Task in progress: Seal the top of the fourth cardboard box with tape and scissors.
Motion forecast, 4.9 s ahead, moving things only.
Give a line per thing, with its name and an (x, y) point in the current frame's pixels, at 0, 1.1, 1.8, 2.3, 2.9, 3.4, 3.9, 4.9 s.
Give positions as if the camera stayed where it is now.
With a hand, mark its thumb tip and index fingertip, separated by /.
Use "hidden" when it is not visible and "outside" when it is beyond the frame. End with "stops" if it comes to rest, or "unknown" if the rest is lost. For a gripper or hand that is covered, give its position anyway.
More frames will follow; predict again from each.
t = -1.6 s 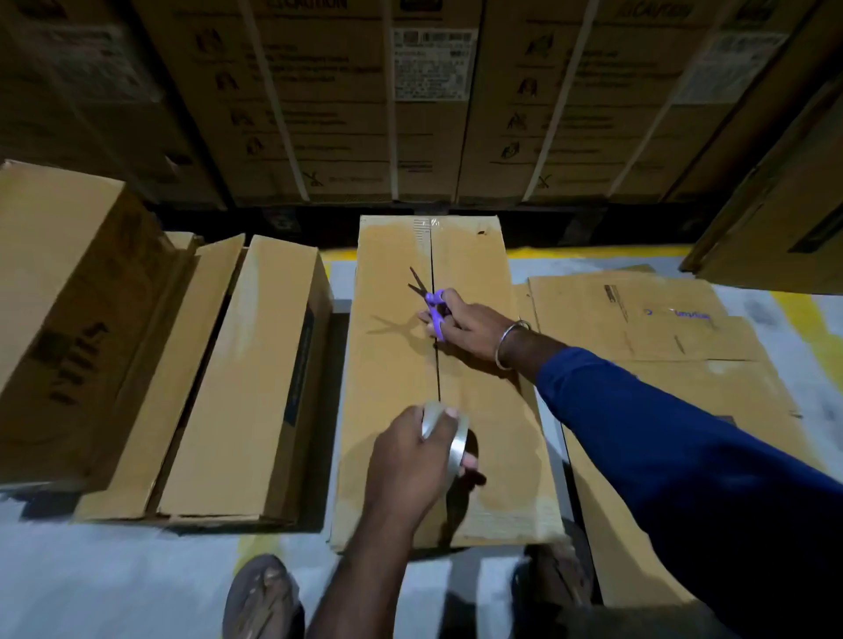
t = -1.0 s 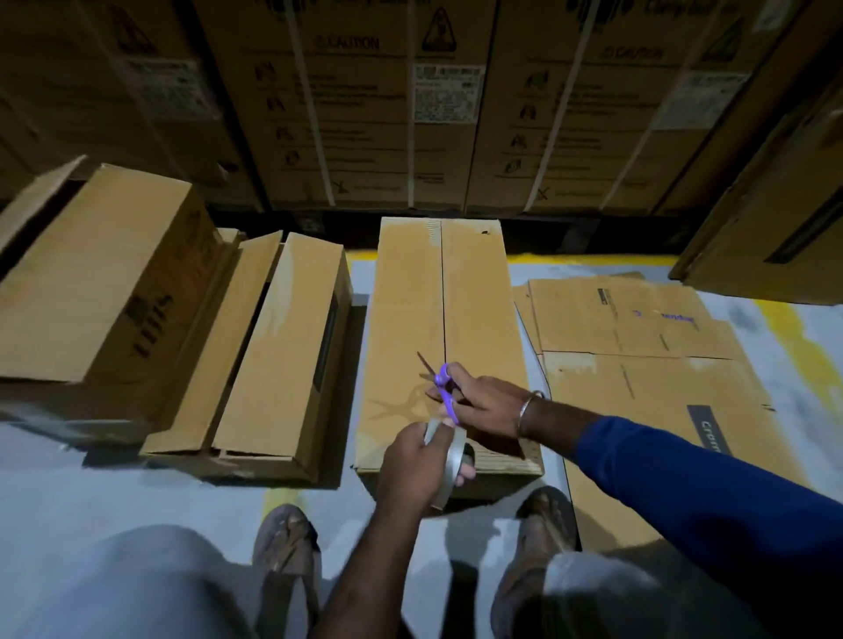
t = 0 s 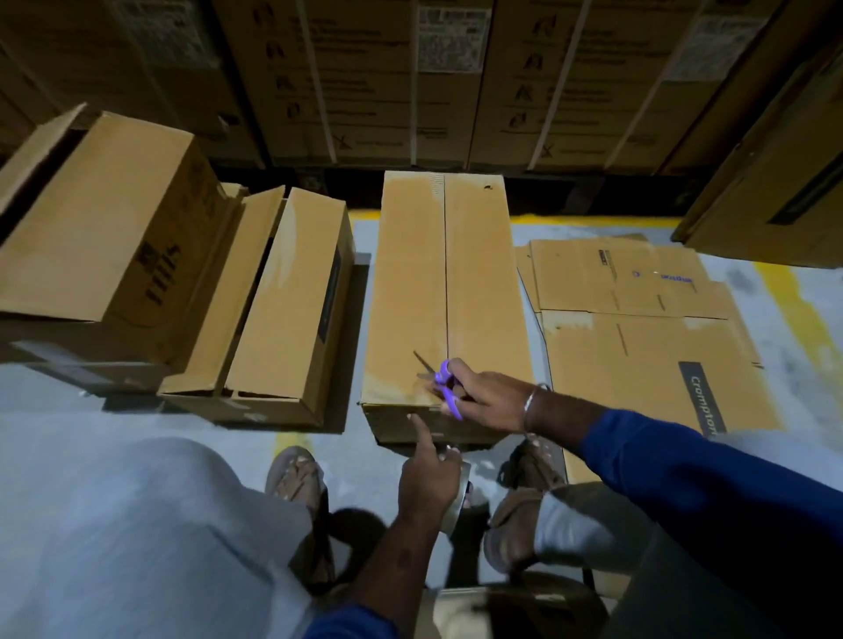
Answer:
purple-handled scissors: (441, 381) (440, 371) (455, 425) (446, 424) (480, 453) (486, 322) (482, 302) (482, 302)
roll of clear tape: (454, 497) (430, 485) (430, 485) (426, 482) (373, 504) (301, 388) (334, 372) (375, 387)
long cardboard box with closed flaps: (447, 303) (447, 303) (447, 303) (447, 303) (447, 303) (447, 303) (447, 303) (445, 285)
left hand: (453, 446)/(408, 413) (437, 443)/(428, 453) (438, 440)/(433, 447) (436, 439)/(430, 445) (398, 471)/(386, 470) (345, 367)/(339, 366) (380, 353)/(373, 352) (405, 360)/(404, 363)
right hand: (445, 402)/(444, 380) (462, 383)/(453, 366) (469, 438)/(491, 439) (459, 437)/(481, 437) (491, 467)/(513, 459) (497, 339)/(516, 328) (421, 382)/(426, 349) (457, 347)/(518, 310)

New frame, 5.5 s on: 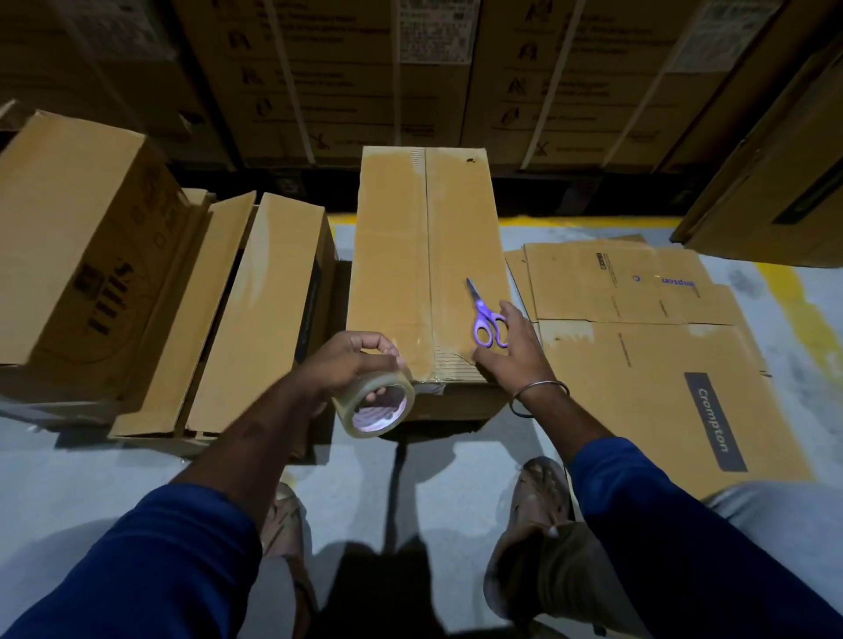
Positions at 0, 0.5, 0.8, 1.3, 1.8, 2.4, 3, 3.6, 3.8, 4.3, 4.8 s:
purple-handled scissors: (485, 316) (473, 292) stops
roll of clear tape: (374, 401) (366, 396) (372, 395) (304, 406) (252, 400) (262, 397) stops
left hand: (402, 363)/(395, 368) (406, 363)/(399, 366) (424, 371)/(413, 367) (351, 399)/(362, 372) (295, 392)/(293, 387) (302, 390)/(300, 383) stops
right hand: (472, 350)/(498, 305) (466, 302)/(470, 290) (427, 348)/(441, 367) (549, 369)/(550, 381) (577, 372)/(576, 385) (529, 400)/(523, 403) (533, 405)/(529, 376) (517, 407)/(502, 410) (526, 405)/(499, 394) (514, 416)/(495, 405) (349, 415)/(375, 363)

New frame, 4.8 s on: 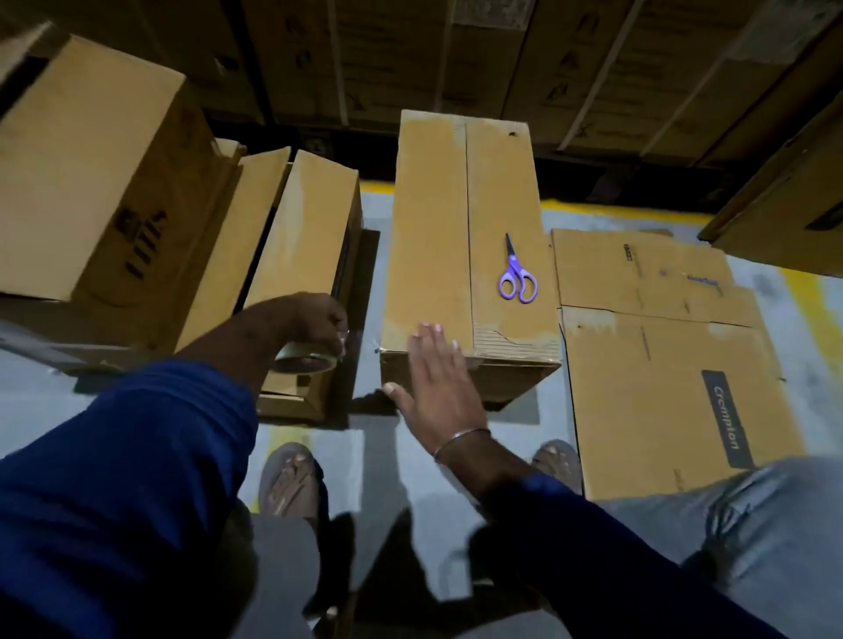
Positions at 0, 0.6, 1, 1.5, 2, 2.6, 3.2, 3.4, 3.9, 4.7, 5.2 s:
purple-handled scissors: (515, 271) (515, 271) (515, 271) (513, 263) (508, 278) (361, 430) (348, 407) (339, 386) (348, 375) (336, 409) (469, 279)
roll of clear tape: (304, 356) (305, 358) (304, 357) (304, 356) (307, 357) (306, 356) (306, 357) (305, 355) (306, 355) (286, 342) (321, 311)
left hand: (341, 354)/(340, 343) (343, 354)/(340, 344) (342, 354)/(339, 344) (342, 351)/(340, 341) (344, 355)/(341, 344) (344, 355)/(340, 343) (337, 354)/(336, 342) (336, 350)/(336, 339) (338, 348)/(338, 337) (313, 335)/(303, 324) (342, 281)/(341, 278)
right hand: (390, 381)/(416, 331) (421, 368)/(402, 356) (533, 379)/(518, 389) (507, 274)/(530, 274) (516, 294)/(534, 294) (342, 442)/(350, 460) (332, 411)/(339, 429) (324, 385)/(334, 406) (331, 389)/(339, 402) (326, 418)/(340, 437) (488, 294)/(492, 290)

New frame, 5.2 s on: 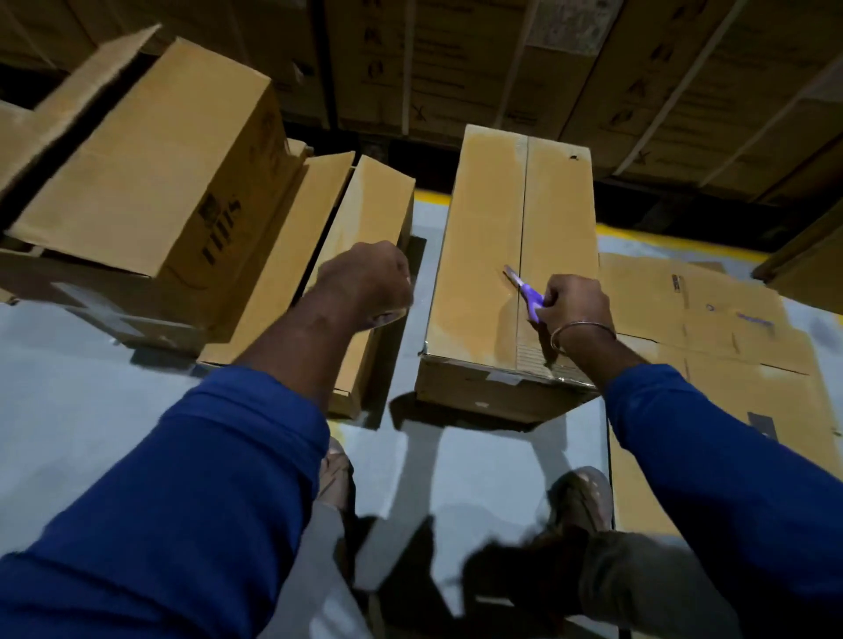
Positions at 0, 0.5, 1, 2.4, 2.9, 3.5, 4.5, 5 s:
purple-handled scissors: (528, 294) (530, 296) (530, 296) (546, 287) (639, 289) (639, 266) (632, 339) (670, 316)
roll of clear tape: (385, 311) (373, 315) (371, 321) (397, 323) (407, 323) (444, 296) (614, 200) (625, 201)
long cardboard box with closed flaps: (516, 267) (516, 267) (516, 267) (516, 267) (516, 267) (541, 270) (607, 288) (561, 293)
left hand: (407, 284)/(407, 281) (402, 293)/(393, 287) (402, 302)/(398, 296) (426, 296)/(413, 295) (434, 296)/(419, 294) (459, 295)/(457, 292) (638, 218)/(626, 200) (632, 230)/(639, 219)
right hand: (543, 311)/(547, 307) (417, 348)/(424, 351) (422, 374)/(428, 372) (559, 297)/(573, 294) (608, 312)/(623, 320) (615, 278)/(623, 291) (600, 338)/(578, 362) unknown

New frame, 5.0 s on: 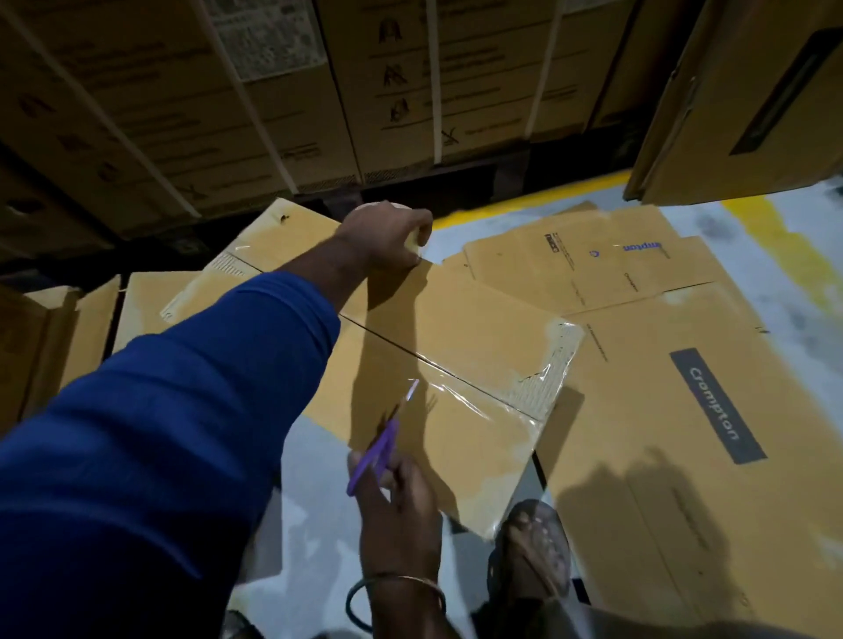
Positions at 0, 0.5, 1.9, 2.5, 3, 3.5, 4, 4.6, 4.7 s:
purple-handled scissors: (434, 392) (488, 328) (471, 417) (419, 355) (231, 456) (296, 391) (574, 348) (578, 370) (571, 373)
roll of clear tape: (395, 224) (324, 207) (236, 552) (201, 501) (222, 583) (252, 534) (99, 619) (100, 558) (102, 552)
long cardboard box with closed flaps: (389, 347) (370, 319) (354, 363) (348, 331) stops
left hand: (420, 251)/(421, 236) (347, 211)/(339, 191) (257, 514)/(240, 516) (233, 462)/(206, 463) (286, 594)/(265, 512) (294, 537)/(280, 427) (164, 613)/(184, 525) (164, 527)/(156, 515) (166, 523)/(159, 510)

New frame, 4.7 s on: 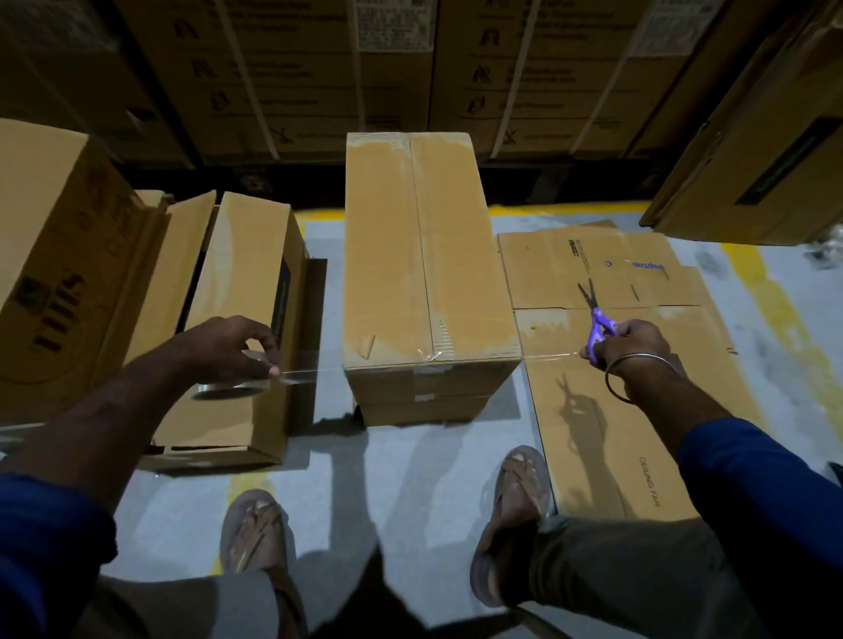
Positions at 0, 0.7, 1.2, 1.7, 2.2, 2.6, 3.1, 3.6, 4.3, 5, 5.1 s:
purple-handled scissors: (599, 320) (526, 351) (441, 347) (308, 428) (305, 405) (311, 404) (306, 406) (300, 395) (289, 396) (392, 311) (412, 285)
roll of clear tape: (232, 381) (244, 385) (243, 392) (241, 393) (241, 391) (242, 391) (239, 390) (241, 377) (230, 372) (220, 346) (215, 341)
left hand: (277, 372)/(273, 363) (279, 377)/(281, 370) (286, 384)/(277, 372) (284, 380)/(277, 369) (284, 378)/(277, 368) (284, 380)/(279, 370) (279, 381)/(275, 369) (275, 366)/(274, 354) (259, 365)/(254, 349) (248, 287)/(232, 289) (238, 280)/(221, 282)
right hand: (587, 349)/(606, 336) (511, 379)/(523, 377) (422, 373)/(434, 373) (286, 416)/(301, 449) (285, 394)/(295, 425) (294, 409)/(302, 429) (287, 417)/(295, 434) (282, 391)/(289, 419) (272, 393)/(284, 418) (400, 337)/(405, 336) (419, 308)/(433, 303)

